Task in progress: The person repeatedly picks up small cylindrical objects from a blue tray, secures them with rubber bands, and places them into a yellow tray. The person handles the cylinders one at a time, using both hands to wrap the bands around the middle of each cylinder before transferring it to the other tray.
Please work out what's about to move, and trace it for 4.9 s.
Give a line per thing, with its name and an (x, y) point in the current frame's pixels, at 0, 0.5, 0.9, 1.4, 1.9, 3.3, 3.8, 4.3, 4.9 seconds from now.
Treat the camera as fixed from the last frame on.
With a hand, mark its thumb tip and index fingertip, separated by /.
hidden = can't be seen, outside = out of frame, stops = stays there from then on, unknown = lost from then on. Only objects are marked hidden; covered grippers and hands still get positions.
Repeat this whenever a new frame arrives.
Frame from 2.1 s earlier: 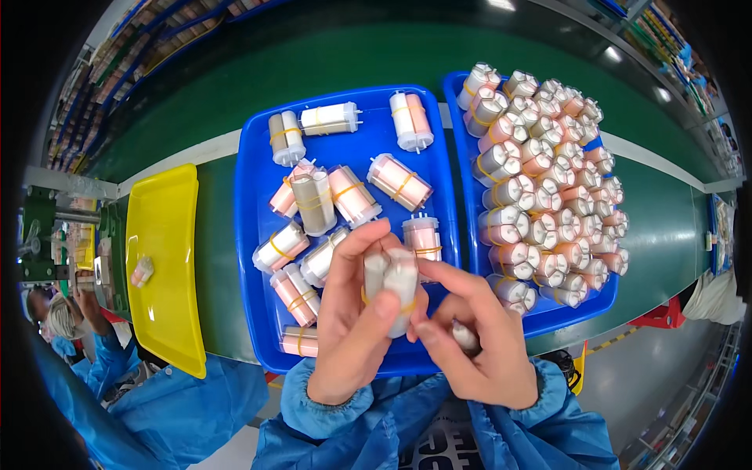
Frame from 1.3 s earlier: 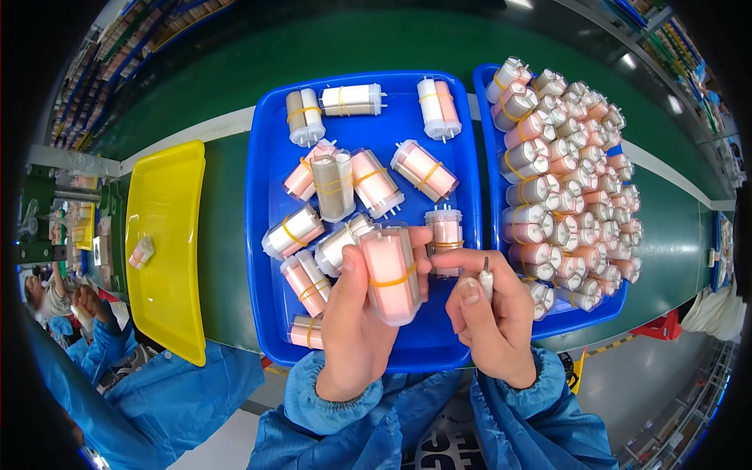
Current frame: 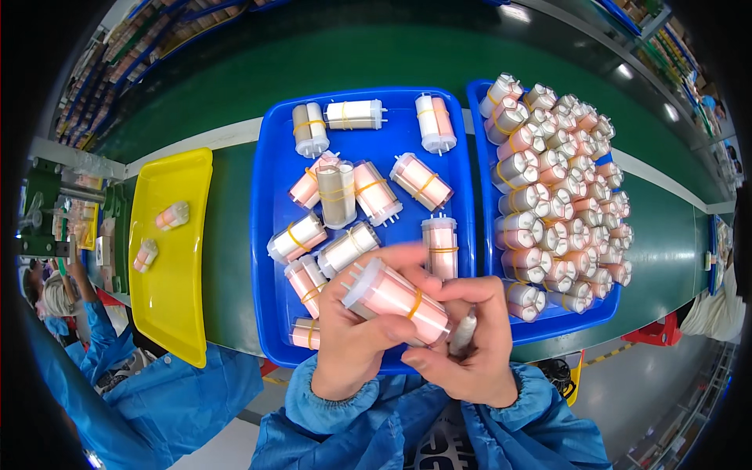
banded three-tube bundle: (397, 303) (398, 299) (401, 278) (392, 278) (400, 295) (424, 314) (488, 387) (581, 343) (547, 304)
banded three-tube bundle: (441, 247) (441, 247) (441, 247) (441, 247) (441, 247) (441, 247) (441, 247) (441, 247) (439, 270)
tape-wrapped metal pick tool: (464, 331) (489, 296) (492, 294) (490, 295) (460, 305) (477, 315) (527, 361) (616, 359) (559, 331)
left hand: (410, 329)/(412, 252) (396, 299)/(411, 245) (385, 281)/(418, 247) (387, 279)/(412, 236) (356, 278)/(435, 238) (444, 302)/(420, 218) (437, 303)/(441, 235) (453, 304)/(436, 233) (443, 298)/(422, 237)
right hand: (402, 346)/(442, 281) (457, 296)/(453, 259) (463, 294)/(455, 261) (461, 293)/(450, 264) (409, 337)/(414, 286) (425, 338)/(437, 273) (461, 411)/(484, 341) (567, 368)/(600, 328) (539, 328)/(564, 299)

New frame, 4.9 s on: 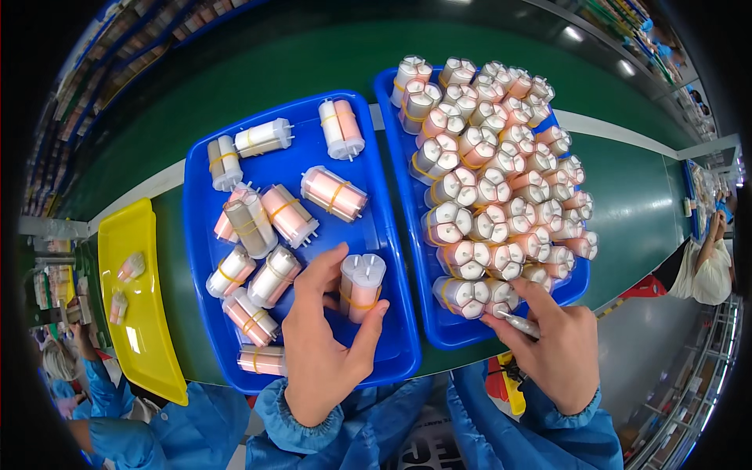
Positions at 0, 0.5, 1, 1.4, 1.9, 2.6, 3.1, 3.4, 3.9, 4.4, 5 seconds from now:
banded three-tube bundle: (361, 286) (342, 311) (310, 308) (320, 308) (309, 320) (302, 351) (337, 355) (405, 396) (573, 303) (564, 286) (559, 290)
banded three-tube bundle: (274, 276) (274, 276) (274, 276) (274, 276) (274, 276) (274, 276) (274, 276) (274, 276) (274, 276) (317, 308) (338, 298)
tape-wrapped metal pick tool: (519, 323) (481, 383) (390, 315) (390, 313) (390, 328) (385, 336) (393, 336) (480, 377) (606, 323) (588, 299) (429, 363)
left hand: (380, 309)/(341, 253) (363, 334)/(333, 248) (301, 324)/(304, 243) (320, 324)/(301, 249) (308, 349)/(287, 250) (304, 386)/(265, 249) (252, 280)/(200, 236) (293, 281)/(236, 227) (297, 290)/(266, 262) (345, 330)/(296, 271) (353, 339)/(337, 279)
right hand: (496, 323)/(520, 288) (417, 402)/(418, 335) (337, 339)/(329, 285) (333, 346)/(344, 276) (340, 359)/(336, 295) (345, 377)/(327, 322) (340, 367)/(330, 320) (410, 420)/(417, 353) (564, 328)/(586, 293) (548, 304)/(574, 269) (373, 387)/(379, 293)

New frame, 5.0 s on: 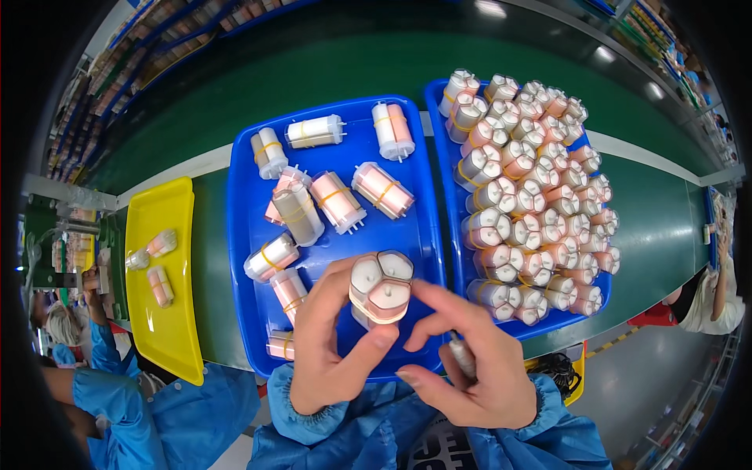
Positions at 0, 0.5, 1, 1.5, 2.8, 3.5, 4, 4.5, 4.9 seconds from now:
banded three-tube bundle: (380, 289) (343, 307) (349, 298) (324, 303) (321, 313) (307, 313) (304, 317) (307, 322) (311, 322)
tape-wrapped metal pick tool: (463, 356) (419, 337) (406, 324) (403, 325) (388, 375) (354, 369) (354, 370) (363, 373) (364, 376)
left hand: (392, 329)/(382, 270) (330, 355)/(284, 254) (356, 316)/(322, 253) (328, 323)/(334, 243) (242, 288)/(331, 275) (237, 283)/(319, 270) (231, 294)/(318, 287) (227, 311)/(313, 290) (228, 320)/(317, 287)
right hand: (405, 377)/(424, 284) (368, 362)/(371, 300) (377, 339)/(361, 304) (381, 339)/(370, 305) (373, 387)/(359, 382) (354, 378)/(344, 384) (355, 377)/(350, 387) (361, 389)/(347, 379) (363, 391)/(349, 379)

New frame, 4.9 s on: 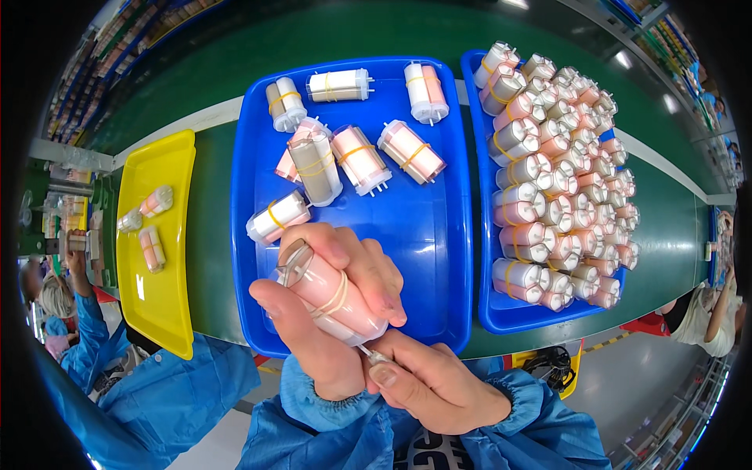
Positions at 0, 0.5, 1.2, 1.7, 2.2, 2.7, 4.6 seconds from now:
banded three-tube bundle: (333, 294) (327, 298) (338, 304) (393, 302) (407, 292) (436, 270) (446, 319)
tape-wrapped metal pick tool: (376, 358) (380, 359) (381, 362) (479, 326) (458, 336) (513, 302) (504, 319)
left hand: (225, 288)/(339, 251) (223, 295)/(333, 260) (249, 301)/(361, 274) (323, 242)/(407, 205) (383, 244)/(418, 211) (388, 282)/(409, 198) (447, 309)/(447, 261)
right hand: (375, 376)/(359, 361) (380, 369)/(368, 369) (377, 384)/(365, 358) (394, 356)/(438, 285) (398, 346)/(435, 272) (447, 321)/(469, 260) (429, 363)/(484, 270)

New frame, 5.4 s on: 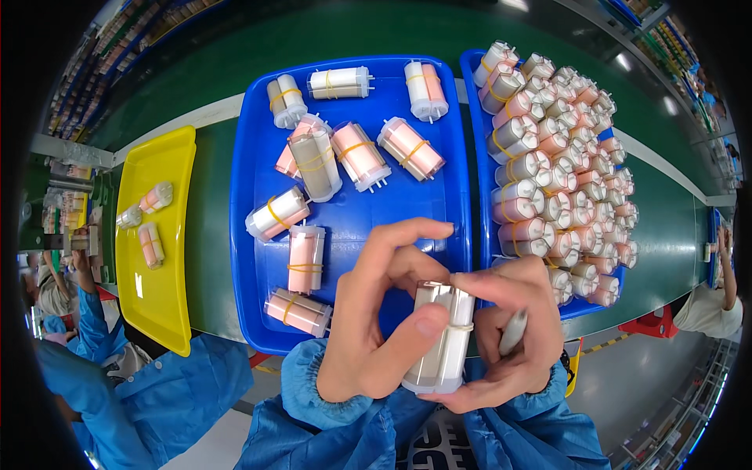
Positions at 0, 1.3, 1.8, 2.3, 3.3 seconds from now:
banded three-tube bundle: (441, 337) (415, 305) (411, 305) (418, 302) (398, 292)
tape-wrapped metal pick tool: (513, 331) (499, 311) (467, 318) (476, 320) (574, 360)
left hand: (444, 296)/(446, 243) (395, 315)/(440, 259) (404, 310)/(438, 250) (457, 324)/(445, 242) (346, 248)/(447, 247)
right hand: (429, 379)/(471, 267) (436, 349)/(467, 255) (408, 351)/(433, 262) (417, 346)/(441, 259) (593, 393)/(574, 299)

